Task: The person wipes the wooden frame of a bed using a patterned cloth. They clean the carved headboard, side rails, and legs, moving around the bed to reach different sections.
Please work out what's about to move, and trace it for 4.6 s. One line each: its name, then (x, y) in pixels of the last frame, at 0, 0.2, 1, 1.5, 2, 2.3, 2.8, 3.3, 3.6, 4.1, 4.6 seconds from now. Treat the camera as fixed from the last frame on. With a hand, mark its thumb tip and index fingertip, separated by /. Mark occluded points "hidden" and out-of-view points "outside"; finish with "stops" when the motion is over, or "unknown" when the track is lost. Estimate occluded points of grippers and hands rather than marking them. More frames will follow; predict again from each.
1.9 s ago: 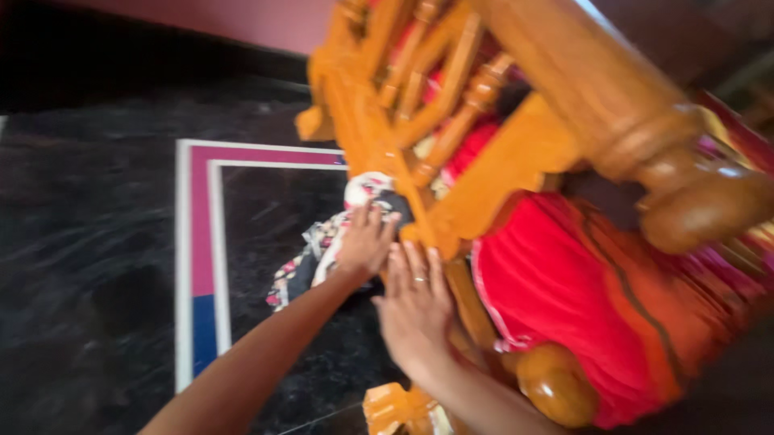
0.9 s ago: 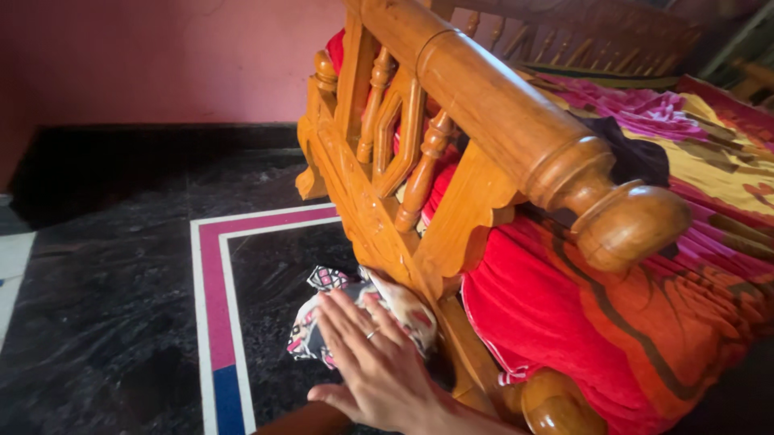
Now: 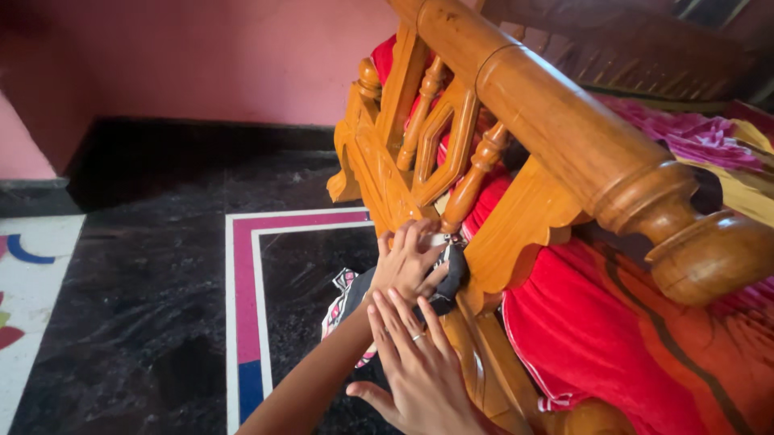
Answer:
patterned black, white and pink cloth: (369, 290) (360, 293) (362, 300) (361, 335) (359, 312) (355, 337) (409, 259) (424, 263) (405, 301) (426, 260) (400, 304)
left hand: (450, 268)/(443, 245) (454, 273)/(447, 247) (458, 275)/(450, 240) (471, 379)/(476, 326) (451, 318)/(444, 276) (453, 310)/(440, 262) (513, 250)/(493, 185) (553, 265)/(512, 190) (493, 319)/(460, 251) (545, 250)/(513, 179) (493, 318)/(465, 248)
right hand: (350, 388)/(379, 305) (350, 385)/(382, 305) (366, 334)/(397, 266) (392, 320)/(427, 261) (339, 383)/(366, 307) (324, 404)/(349, 315) (325, 413)/(351, 321) (349, 363)/(351, 353) (328, 421)/(348, 321) (334, 422)/(352, 316) (339, 418)/(352, 320)

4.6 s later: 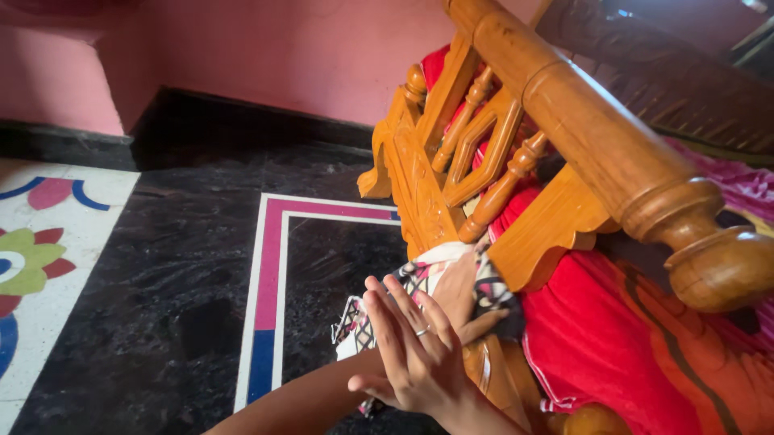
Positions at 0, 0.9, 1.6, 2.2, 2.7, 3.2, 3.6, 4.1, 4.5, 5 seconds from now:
patterned black, white and pink cloth: (417, 290) (384, 326) (381, 327) (375, 326) (376, 348) outside outside outside outside outside
left hand: (506, 314)/(486, 244) (457, 294)/(435, 267) (412, 245)/(414, 260) (415, 246)/(416, 260) (441, 306)/(437, 296) (376, 419)/(371, 399) (366, 362)/(390, 375) (457, 315)/(464, 316) (445, 352)/(461, 335) (440, 369)/(448, 356)
right hand: (352, 377)/(373, 292) (397, 323)/(419, 294) (470, 377)/(475, 357) (452, 347)/(467, 324) (453, 383)/(472, 354) outside/(379, 403) outside/(388, 374) (496, 387)/(494, 363) (528, 412)/(548, 393) (482, 362)/(500, 331)

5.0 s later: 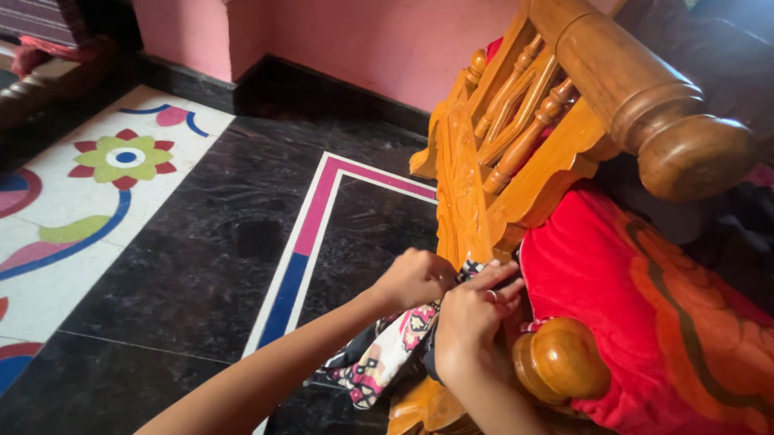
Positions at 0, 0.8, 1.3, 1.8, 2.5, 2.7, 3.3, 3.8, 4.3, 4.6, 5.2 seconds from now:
patterned black, white and pink cloth: (405, 338) (418, 304) (421, 296) (409, 310) (418, 301) (418, 299) (421, 282) (416, 334) (402, 351) (422, 290) (385, 346)
left hand: (444, 284)/(454, 280) (491, 324)/(510, 282) (507, 316)/(512, 288) (495, 343)/(498, 278) (493, 349)/(500, 317) (494, 348)/(503, 321) (498, 309)/(503, 282) (496, 389)/(506, 373) (481, 393)/(492, 371) (486, 302)/(494, 272) (441, 305)/(457, 319)
right hand: (481, 285)/(502, 262) (483, 289)/(487, 250) (452, 290)/(465, 259) (451, 290)/(470, 261) (444, 287)/(471, 273) (443, 288)/(472, 274) (444, 276)/(478, 253) (459, 316)/(472, 310) (417, 368)/(431, 356) (449, 300)/(448, 279) (438, 315)/(456, 295)

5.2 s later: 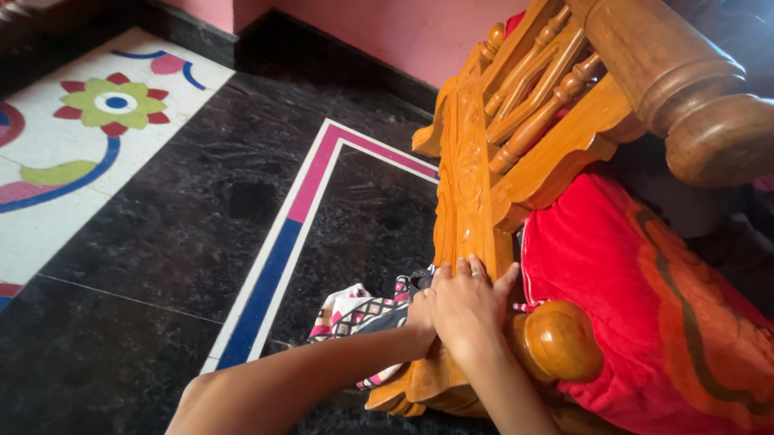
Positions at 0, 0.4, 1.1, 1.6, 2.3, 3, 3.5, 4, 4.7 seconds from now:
patterned black, white and pink cloth: (373, 319) (373, 318) (368, 314) (349, 309) (334, 263) (337, 266) (256, 306) (362, 296) (250, 373)
left hand: (433, 282)/(447, 298) (450, 283)/(444, 296) (398, 239)/(386, 248) (419, 316)/(417, 293) (397, 257)/(397, 229) (354, 342)/(358, 304) (282, 296)/(283, 277) (421, 225)/(414, 224) (339, 297)/(340, 297)
right hand: (431, 291)/(450, 273) (436, 290)/(453, 278) (435, 296)/(453, 272) (454, 283)/(459, 265) (464, 284)/(469, 260) (458, 290)/(468, 262) (455, 295)/(460, 266) (452, 296)/(460, 283) (437, 289)/(452, 283)

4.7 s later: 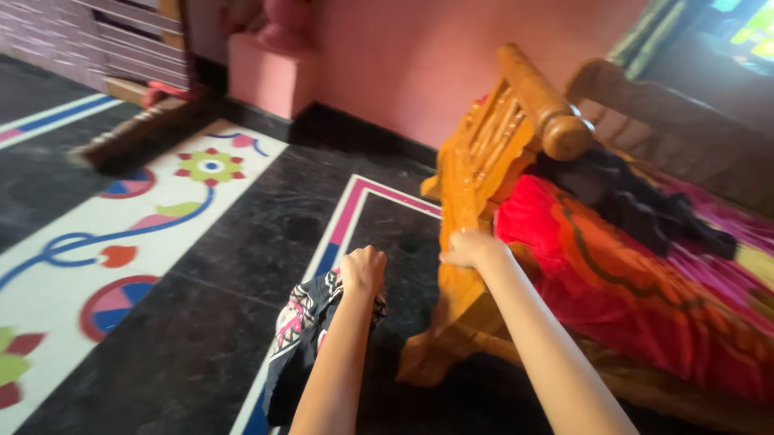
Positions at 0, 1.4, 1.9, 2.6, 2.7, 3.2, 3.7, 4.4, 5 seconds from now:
patterned black, white and pink cloth: (312, 326) (356, 327) (391, 381) (391, 381) (391, 381) (391, 381) (391, 408) (452, 381) (498, 328)
left hand: (374, 269)/(374, 271) (418, 340)/(403, 309) (482, 301)/(451, 266) (481, 300)/(446, 282) (484, 304)/(451, 282) (413, 355)/(406, 313) (415, 396)/(401, 397) (462, 349)/(466, 355) (507, 319)/(517, 309)
right hand: (444, 258)/(456, 256) (490, 237)/(507, 246) (477, 231)/(493, 235) (478, 234)/(491, 243) (476, 236)/(490, 246) (475, 240)/(488, 246) (474, 240)/(485, 242) (445, 385)/(455, 340) (484, 325)/(492, 308)

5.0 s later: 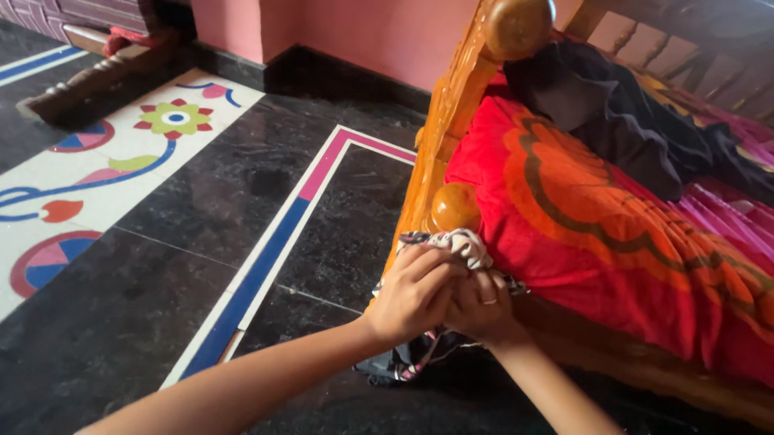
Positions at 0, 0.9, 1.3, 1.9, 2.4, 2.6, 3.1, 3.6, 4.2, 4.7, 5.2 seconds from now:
patterned black, white and pink cloth: (433, 296) (413, 319) (387, 340) (368, 350) (383, 397) (392, 350) (403, 327) (401, 359) (402, 323) (406, 354) (405, 344)
left hand: (450, 286)/(460, 275) (485, 226)/(481, 174) (479, 231)/(478, 177) (481, 229)/(473, 177) (479, 226)/(469, 179) (479, 224)/(469, 178) (478, 229)/(473, 180) (485, 234)/(480, 185) (461, 239)/(481, 188) (445, 277)/(427, 207) (391, 331)/(399, 261)
right hand: (436, 294)/(446, 274) (423, 283)/(424, 267) (351, 285)/(359, 259) (378, 352)/(378, 334) (413, 373)/(383, 354) (408, 358)/(395, 346) (416, 328)/(396, 309) (392, 342)/(390, 324) (437, 288)/(435, 266) (447, 336)/(438, 318) (434, 320)/(430, 300)

